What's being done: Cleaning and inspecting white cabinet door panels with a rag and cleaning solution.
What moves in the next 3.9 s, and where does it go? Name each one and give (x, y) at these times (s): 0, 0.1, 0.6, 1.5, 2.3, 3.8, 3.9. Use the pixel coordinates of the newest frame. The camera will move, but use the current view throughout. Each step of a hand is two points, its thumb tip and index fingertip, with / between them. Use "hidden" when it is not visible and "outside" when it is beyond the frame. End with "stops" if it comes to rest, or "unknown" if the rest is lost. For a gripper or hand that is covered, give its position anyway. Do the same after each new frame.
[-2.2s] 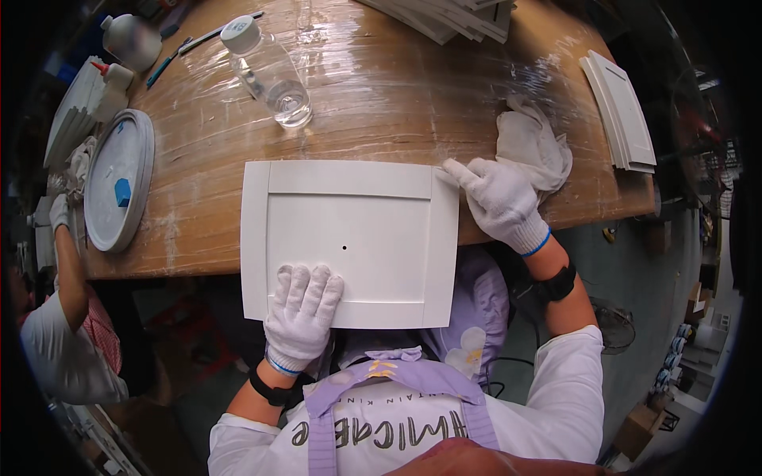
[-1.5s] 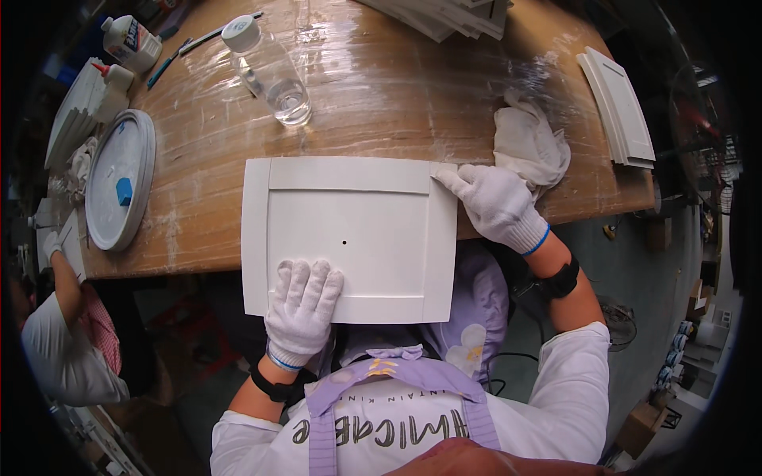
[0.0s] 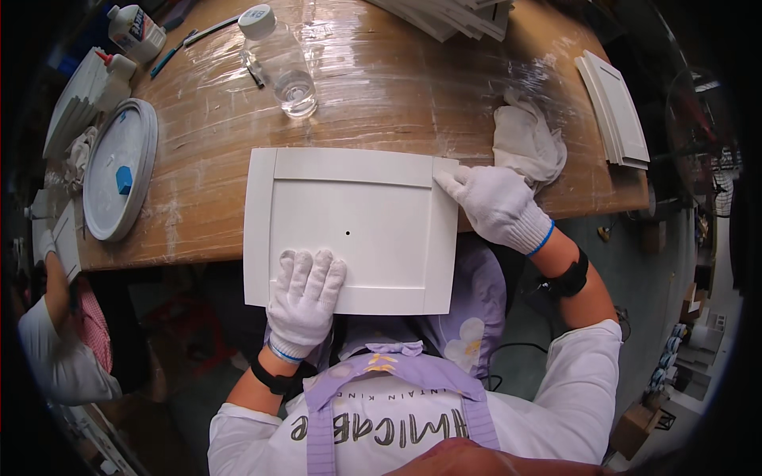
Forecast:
small metal scraper blade: hidden hidden (420, 195) (416, 192) (413, 254) hidden hidden
left hand: (323, 288)/(337, 264) (324, 289)/(337, 264) (323, 290)/(336, 265) (321, 288)/(335, 264) (320, 289)/(333, 265) (270, 289)/(249, 256) (266, 289)/(254, 256)
right hand: (466, 190)/(443, 173) (463, 200)/(441, 186) (448, 189)/(424, 185) (448, 184)/(423, 183) (445, 245)/(420, 244) (520, 129)/(534, 103) (511, 124)/(523, 98)

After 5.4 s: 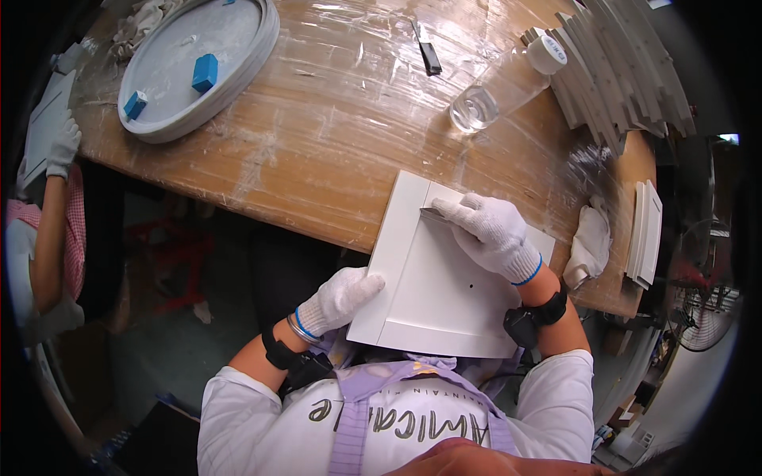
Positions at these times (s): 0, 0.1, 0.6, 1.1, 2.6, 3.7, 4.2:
white cabinet door panel: (458, 276) (460, 276) (460, 276) (461, 275) (463, 271) (467, 257) (444, 260)
white rag: (589, 244) (589, 244) (589, 244) (589, 244) (384, 334) (565, 264) (560, 232)
small metal scraper blade: (430, 212) (439, 190) (431, 198) hidden hidden hidden hidden
left hand: (383, 278)/(399, 282) (383, 278)/(398, 282) (384, 276)/(399, 283) (384, 278)/(397, 285) (338, 270)/(363, 263) (370, 274)/(387, 262) (350, 277)/(368, 269)
right hand: (458, 219)/(437, 202) (460, 212)/(440, 192) (455, 215)/(436, 198) (456, 192)/(445, 174) (361, 328)/(347, 301) (568, 244)/(574, 245) (561, 222)/(569, 199)

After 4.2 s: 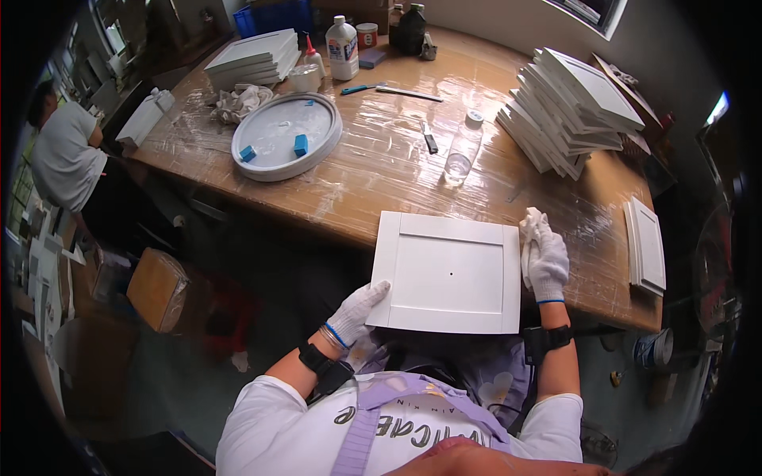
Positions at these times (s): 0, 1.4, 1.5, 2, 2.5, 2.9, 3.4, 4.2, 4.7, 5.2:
white cabinet door panel: (449, 273) (377, 243) (374, 244) (387, 249) (394, 254) (382, 271) (377, 284) stops
white rag: (532, 238) hidden hidden (555, 223) stops
small blue block: (301, 145) (331, 142) (349, 153) (321, 183) (358, 191) (430, 172) (407, 188) stops
left hand: (382, 283)/(396, 285) (359, 269)/(368, 264) (357, 268)/(367, 263) (347, 281)/(359, 273) (342, 289)/(357, 283) (320, 304)/(337, 296) (310, 310)/(326, 303) stops
right hand: (535, 235)/(537, 216) (343, 140)/(341, 135) (359, 150)/(356, 145) (342, 171)/(326, 173) (381, 182)/(361, 186) (442, 175)/(445, 156) (431, 202)/(409, 178) (436, 201)/(413, 176) (441, 203)/(417, 178) (439, 205)/(411, 181)

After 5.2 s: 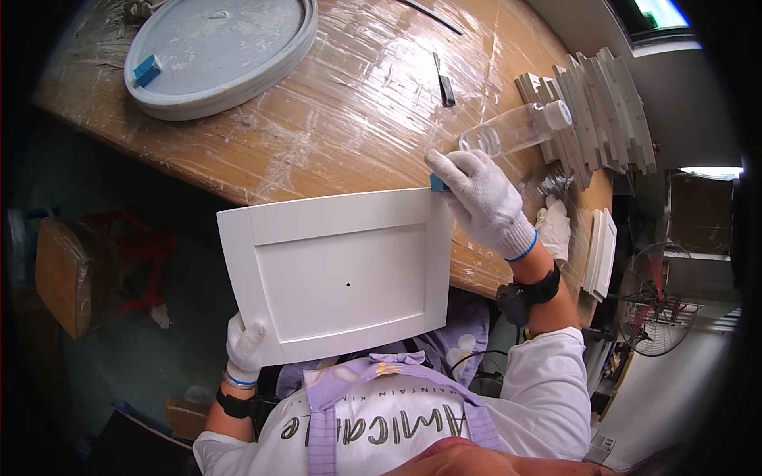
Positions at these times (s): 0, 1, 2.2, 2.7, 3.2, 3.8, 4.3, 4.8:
white cabinet door panel: (342, 278) (341, 277) (341, 276) (342, 276) (343, 274) (341, 273) (338, 268) (353, 265)
small blue block: (439, 182) (464, 179) (452, 183) (437, 180) (435, 178) (452, 180) (463, 156) (273, 12)
right hand: (454, 194)/(430, 154) (471, 188)/(464, 151) (460, 193)/(451, 157) (446, 189)/(432, 152) (449, 185)/(424, 147) (464, 184)/(453, 148) (465, 164)/(468, 126) (280, 22)/outside

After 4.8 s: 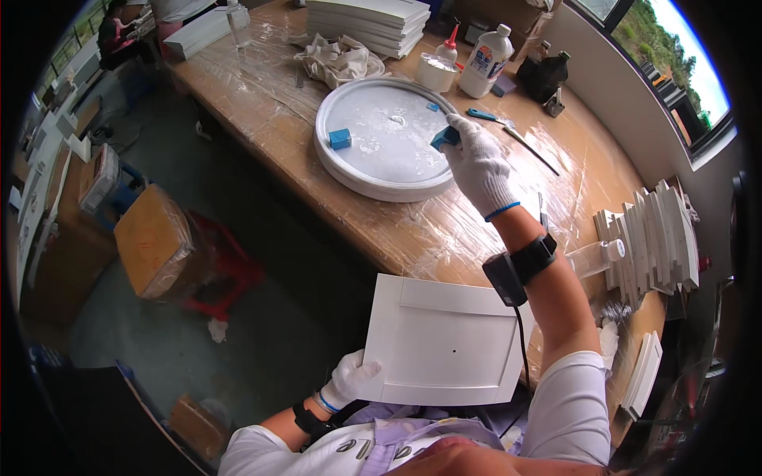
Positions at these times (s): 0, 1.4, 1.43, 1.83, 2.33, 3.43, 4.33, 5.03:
small blue block: (445, 139) (483, 168) (493, 176) (566, 258) (559, 276) (548, 285) (535, 285) (530, 284)
left hand: (379, 362)/(388, 356) (390, 354)/(403, 344) (390, 354)/(403, 344) (380, 356)/(392, 348) (366, 361)/(377, 348) (361, 361)/(370, 347) stops
right hand: (448, 149)/(448, 122) (493, 160)/(483, 149) (505, 169)/(493, 156) (574, 249)/(558, 234) (567, 273)/(559, 260) (547, 295)/(553, 271) (537, 295)/(538, 269) (532, 293)/(533, 270)

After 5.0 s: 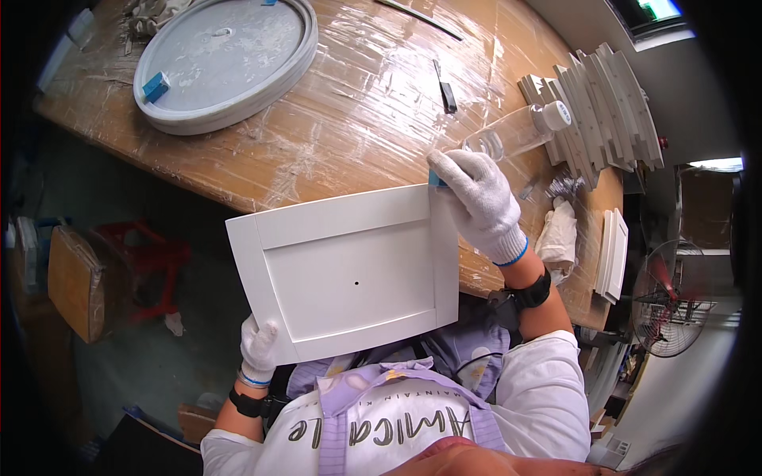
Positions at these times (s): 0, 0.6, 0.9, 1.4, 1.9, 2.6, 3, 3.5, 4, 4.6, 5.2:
white cabinet door panel: (351, 276) (351, 276) (349, 275) (350, 276) (350, 277) (351, 275) (354, 275) (356, 272) (352, 267) (391, 276) (415, 279)
white rag: (557, 239) (557, 239) (557, 239) (557, 239) (557, 239) (557, 239) (557, 239) (557, 239) (557, 239) (550, 239) (560, 255)
small blue block: (437, 177) (436, 182) (480, 164) (464, 164) (455, 168) (462, 176) (417, 129) (261, 61) (279, 55) stops
left hand: (269, 324)/(282, 302) (270, 323)/(283, 301) (268, 324)/(280, 299) (269, 324)/(282, 301) (268, 324)/(282, 303) (270, 322)/(283, 300) (274, 319)/(287, 297) (282, 316)/(296, 300) (273, 315)/(287, 290) (302, 317)/(311, 282) (307, 305)/(336, 282)
right hand: (446, 188)/(434, 158) (447, 193)/(432, 165) (480, 166)/(484, 134) (469, 155)/(456, 145) (463, 167)/(444, 145) (476, 179)/(458, 152) (422, 131)/(415, 101) (259, 99)/(254, 67) (507, 206)/(508, 195) (561, 258)/(577, 247) (497, 300)/(497, 287)

